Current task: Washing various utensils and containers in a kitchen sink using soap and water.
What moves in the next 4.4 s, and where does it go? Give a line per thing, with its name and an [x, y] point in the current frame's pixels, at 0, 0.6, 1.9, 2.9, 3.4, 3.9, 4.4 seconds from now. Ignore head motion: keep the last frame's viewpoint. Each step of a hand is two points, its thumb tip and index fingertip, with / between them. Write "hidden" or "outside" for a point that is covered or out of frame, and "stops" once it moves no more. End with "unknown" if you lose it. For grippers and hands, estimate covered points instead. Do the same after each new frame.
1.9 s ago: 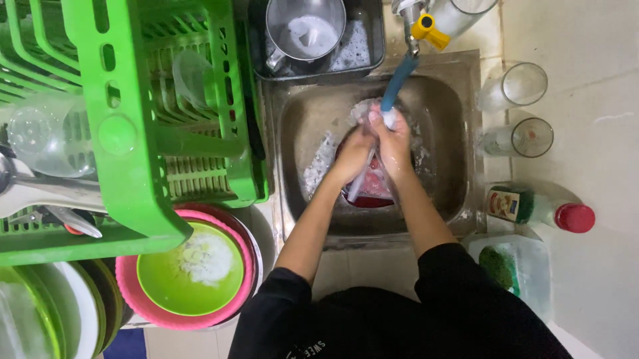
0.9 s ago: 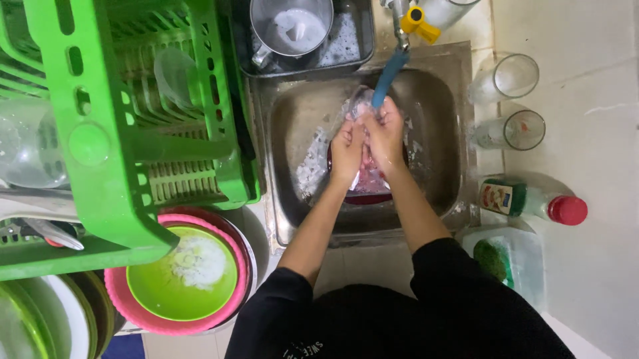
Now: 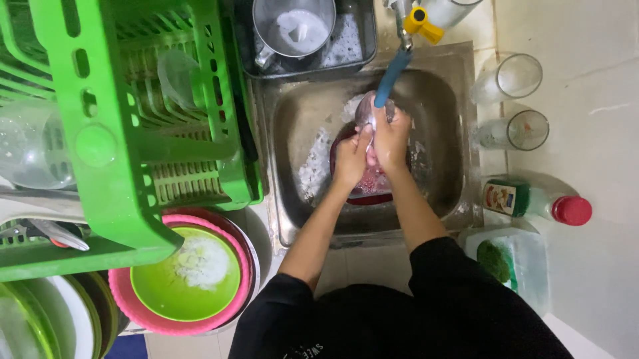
bunch of metal spoons: [368, 128] [370, 149] [361, 128] [359, 125] [361, 122] [360, 126] [368, 123]
left hand: [370, 129]/[373, 148] [371, 137]/[377, 134] [373, 127]/[375, 130] [373, 122]/[372, 125] [361, 121]/[363, 138] [359, 124]/[366, 140] [369, 125]/[375, 141]
right hand: [375, 104]/[373, 115] [370, 106]/[367, 106] [383, 112]/[382, 111] [390, 114]/[392, 110] [370, 102]/[370, 107] [387, 96]/[368, 102] [379, 101]/[379, 92]

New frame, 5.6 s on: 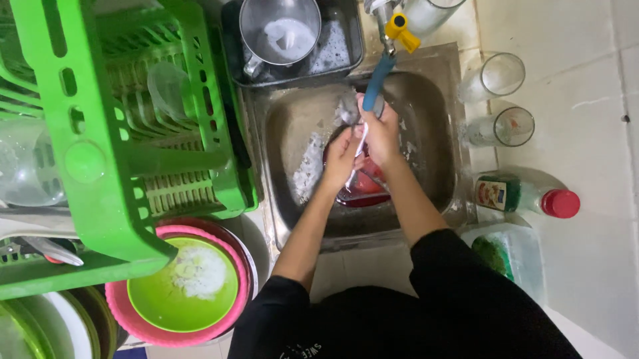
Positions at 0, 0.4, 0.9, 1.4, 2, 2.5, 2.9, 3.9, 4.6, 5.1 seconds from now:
bunch of metal spoons: [359, 135] [358, 127] [353, 131] [349, 145] [348, 128] [351, 139] [355, 133] [349, 131] [353, 133] [350, 124]
left hand: [355, 135]/[364, 137] [358, 135]/[369, 137] [352, 141]/[357, 149] [350, 141]/[350, 133] [353, 134]/[357, 142] [357, 138]/[363, 153] [353, 140]/[353, 145] [352, 133]/[361, 145] [352, 140]/[362, 140] [351, 136]/[357, 149]
right hand: [362, 102]/[359, 99] [379, 102]/[364, 116] [342, 128]/[339, 118] [349, 118]/[350, 113] [356, 124]/[352, 108] [362, 109]/[357, 107] [358, 119]/[359, 106] [352, 119]/[353, 99] [366, 108]/[359, 112] [345, 120]/[341, 111]

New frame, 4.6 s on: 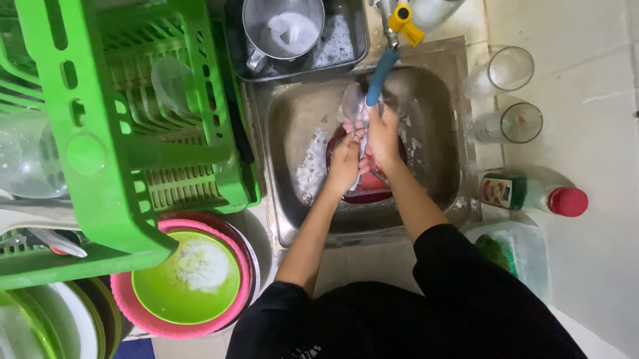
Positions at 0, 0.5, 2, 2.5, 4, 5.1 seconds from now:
bunch of metal spoons: [357, 130] [354, 121] [354, 120] [348, 136] outside outside
metal fork: [380, 185] [380, 185] [380, 185] [380, 185] [380, 185] [360, 161]
left hand: [356, 137]/[366, 137] [355, 133]/[361, 147] [353, 130]/[361, 141] [351, 140]/[354, 162] [337, 261]/[342, 245] [354, 183]/[350, 177]
right hand: [370, 105]/[363, 108] [349, 117]/[345, 107] [361, 117]/[360, 98] [349, 105]/[345, 115] [291, 180]/[288, 168] [361, 174]/[370, 162]

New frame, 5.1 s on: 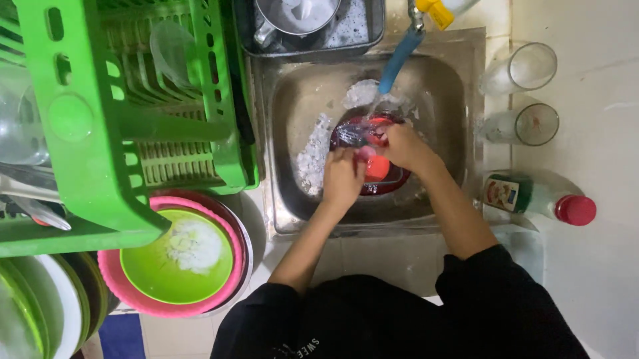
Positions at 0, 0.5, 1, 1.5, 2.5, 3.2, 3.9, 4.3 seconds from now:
metal fork: [367, 140] [367, 122] [370, 118] [372, 114] [371, 138] [374, 132] [234, 67] [30, 193]
left hand: [361, 161]/[357, 155] [376, 112]/[386, 125] [369, 108]/[376, 133] [368, 110]/[380, 131] [366, 140]/[374, 158] [372, 129]/[377, 121] [333, 166]/[343, 156] [339, 201]/[351, 196]
right hand: [369, 153]/[378, 141] [383, 151]/[380, 142] [378, 87]/[367, 83] [378, 85]/[367, 82] [373, 68]/[362, 86] [376, 78]/[366, 92] [276, 130]/[268, 108] outside

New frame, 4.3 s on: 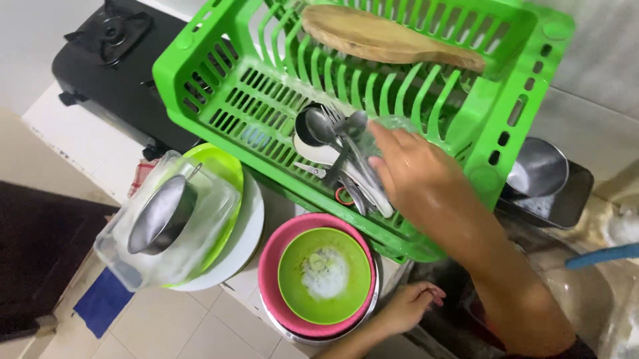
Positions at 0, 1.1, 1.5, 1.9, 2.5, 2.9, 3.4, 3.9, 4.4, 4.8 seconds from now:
translucent white rice paddle: hidden [477, 258] [510, 260] [491, 245] [492, 271] [509, 246] [489, 249] [481, 247] [514, 250] [499, 244]
left hand: [431, 293]/[442, 296] [461, 270]/[454, 284] [501, 244]/[502, 256] [483, 251]/[480, 265] [489, 267]/[490, 269] [490, 269]/[495, 262] [478, 274]/[477, 276] [475, 249]/[470, 272] [492, 259]/[490, 262] [482, 259]/[478, 273]
right hand: [380, 161]/[382, 133] [495, 279]/[501, 269] [515, 268]/[507, 268] [507, 243]/[507, 241] [513, 247]/[508, 240] [500, 240]/[491, 241] [503, 230]/[491, 245] [489, 247]/[502, 230] [509, 236]/[520, 239] [504, 231]/[513, 239]

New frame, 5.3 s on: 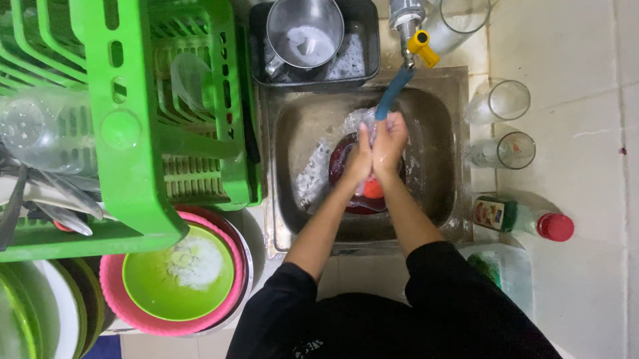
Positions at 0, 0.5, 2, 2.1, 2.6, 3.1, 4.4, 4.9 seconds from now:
translucent white rice paddle: [369, 132] [362, 134] [347, 145] [354, 143] [246, 113] [21, 205] stops
orange-red plastic lid: [373, 186] [373, 186] [373, 186] [373, 186] [373, 186] hidden [365, 154] [362, 161]
left hand: [362, 129]/[376, 157] [349, 136]/[367, 170] [336, 171]/[336, 173] [342, 176]/[348, 177] [351, 239]/[360, 235] [340, 251]/[347, 250] [354, 138]/[363, 142] [350, 143]/[350, 145]
right hand: [376, 114]/[380, 126] [378, 107]/[375, 127] [372, 149]/[361, 157] [352, 168]/[342, 176] [257, 175]/[244, 159] [157, 298]/[142, 254] [377, 136]/[370, 132] [369, 130]/[365, 130]

